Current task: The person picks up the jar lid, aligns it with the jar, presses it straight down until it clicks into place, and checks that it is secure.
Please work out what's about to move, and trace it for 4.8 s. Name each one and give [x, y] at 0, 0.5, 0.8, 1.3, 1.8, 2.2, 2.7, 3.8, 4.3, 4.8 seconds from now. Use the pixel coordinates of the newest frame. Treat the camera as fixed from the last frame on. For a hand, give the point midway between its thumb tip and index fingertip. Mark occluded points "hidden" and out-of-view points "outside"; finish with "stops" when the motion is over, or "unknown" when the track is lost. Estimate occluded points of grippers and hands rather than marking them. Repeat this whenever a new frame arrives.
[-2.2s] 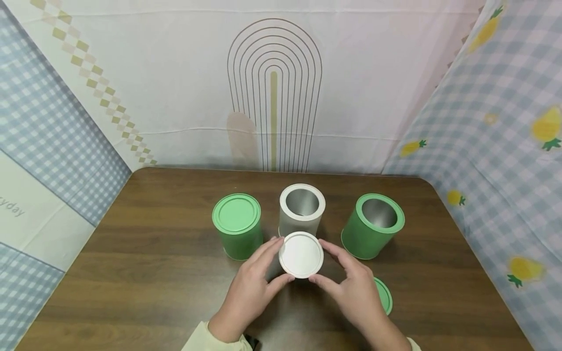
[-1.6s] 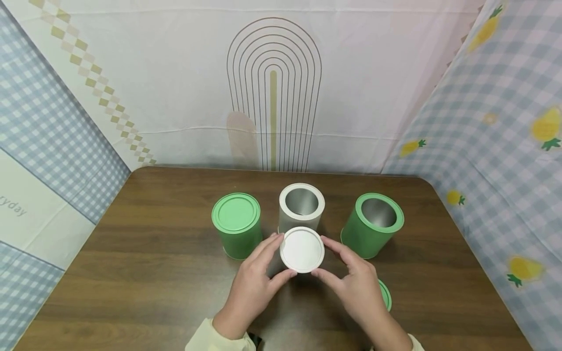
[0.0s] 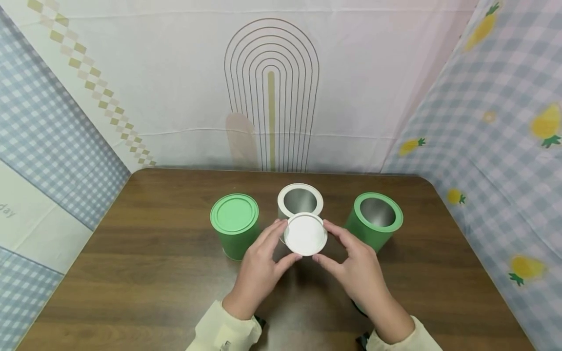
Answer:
white round jar lid: [306, 234] [305, 227] [305, 224] [305, 219] [305, 215] [304, 212] [305, 206] [304, 198] stops
left hand: [297, 239] [296, 232] [297, 229] [296, 224] [296, 220] [296, 216] [297, 209] [296, 198] stops
right hand: [321, 241] [319, 233] [320, 230] [319, 226] [319, 222] [318, 219] [318, 214] [316, 203] stops

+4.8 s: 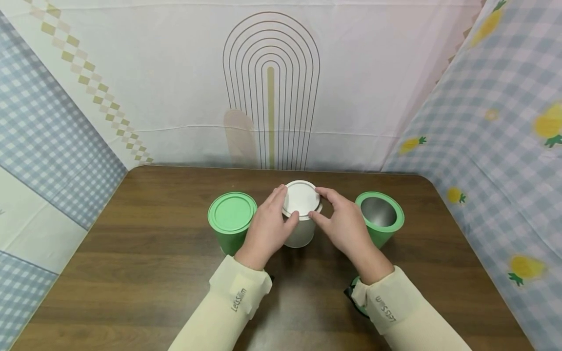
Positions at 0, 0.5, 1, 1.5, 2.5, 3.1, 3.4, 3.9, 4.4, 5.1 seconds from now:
left hand: [294, 199] [295, 199] [296, 199] [296, 199] [294, 199] [294, 199] [293, 199] [294, 203] [296, 213] [307, 233]
right hand: [315, 201] [315, 202] [315, 202] [314, 203] [313, 203] [311, 203] [313, 204] [317, 210] [324, 217] [329, 231]

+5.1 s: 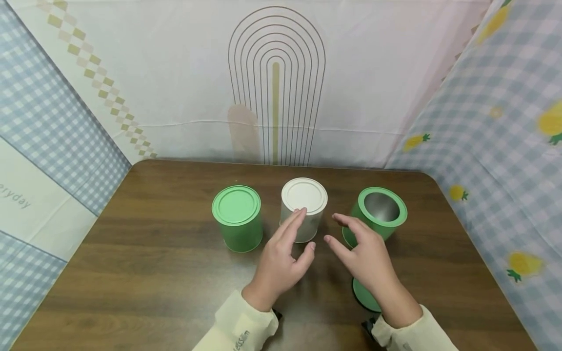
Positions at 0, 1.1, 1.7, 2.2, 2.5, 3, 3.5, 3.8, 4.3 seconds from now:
green round jar lid: [365, 293] [365, 293] [365, 293] [365, 293] [365, 293] [365, 293] [365, 293] [365, 293] [370, 278]
left hand: [310, 227] [333, 249] [341, 258] [344, 264] [349, 268] [351, 274] [355, 284] [356, 286] [358, 288]
right hand: [333, 226] [344, 246] [351, 257] [358, 268] [363, 273] [368, 280] [375, 288] [378, 294] [382, 296]

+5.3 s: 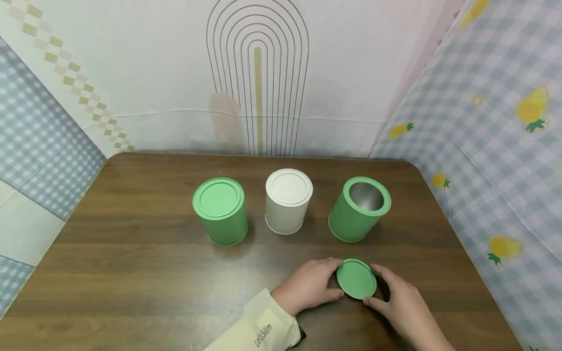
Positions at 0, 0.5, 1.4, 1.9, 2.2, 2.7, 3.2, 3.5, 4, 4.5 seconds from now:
green round jar lid: [357, 279] [356, 275] [361, 267] [359, 260] [361, 256] [363, 246] [369, 238] [371, 232] [372, 223] [372, 215]
left hand: [345, 276] [345, 271] [347, 263] [346, 256] [346, 253] [348, 245] [353, 238] [354, 232] [357, 223] [358, 216]
right hand: [367, 282] [367, 280] [372, 273] [371, 267] [370, 264] [377, 256] [382, 248] [383, 242] [384, 232] [384, 224]

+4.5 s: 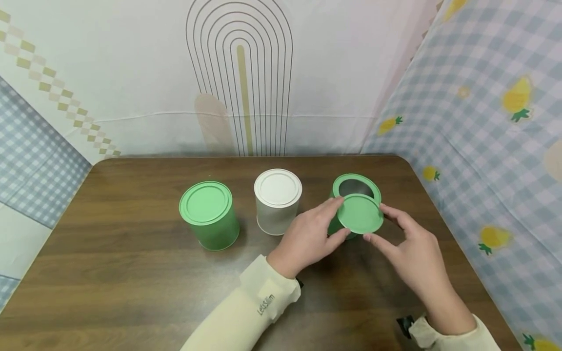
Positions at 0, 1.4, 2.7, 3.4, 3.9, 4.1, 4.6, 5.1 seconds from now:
green round jar lid: [360, 214] [361, 195] [358, 190] stops
left hand: [348, 214] [351, 195] [349, 190] stops
right hand: [375, 221] [375, 202] [373, 196] [371, 197] [370, 196] stops

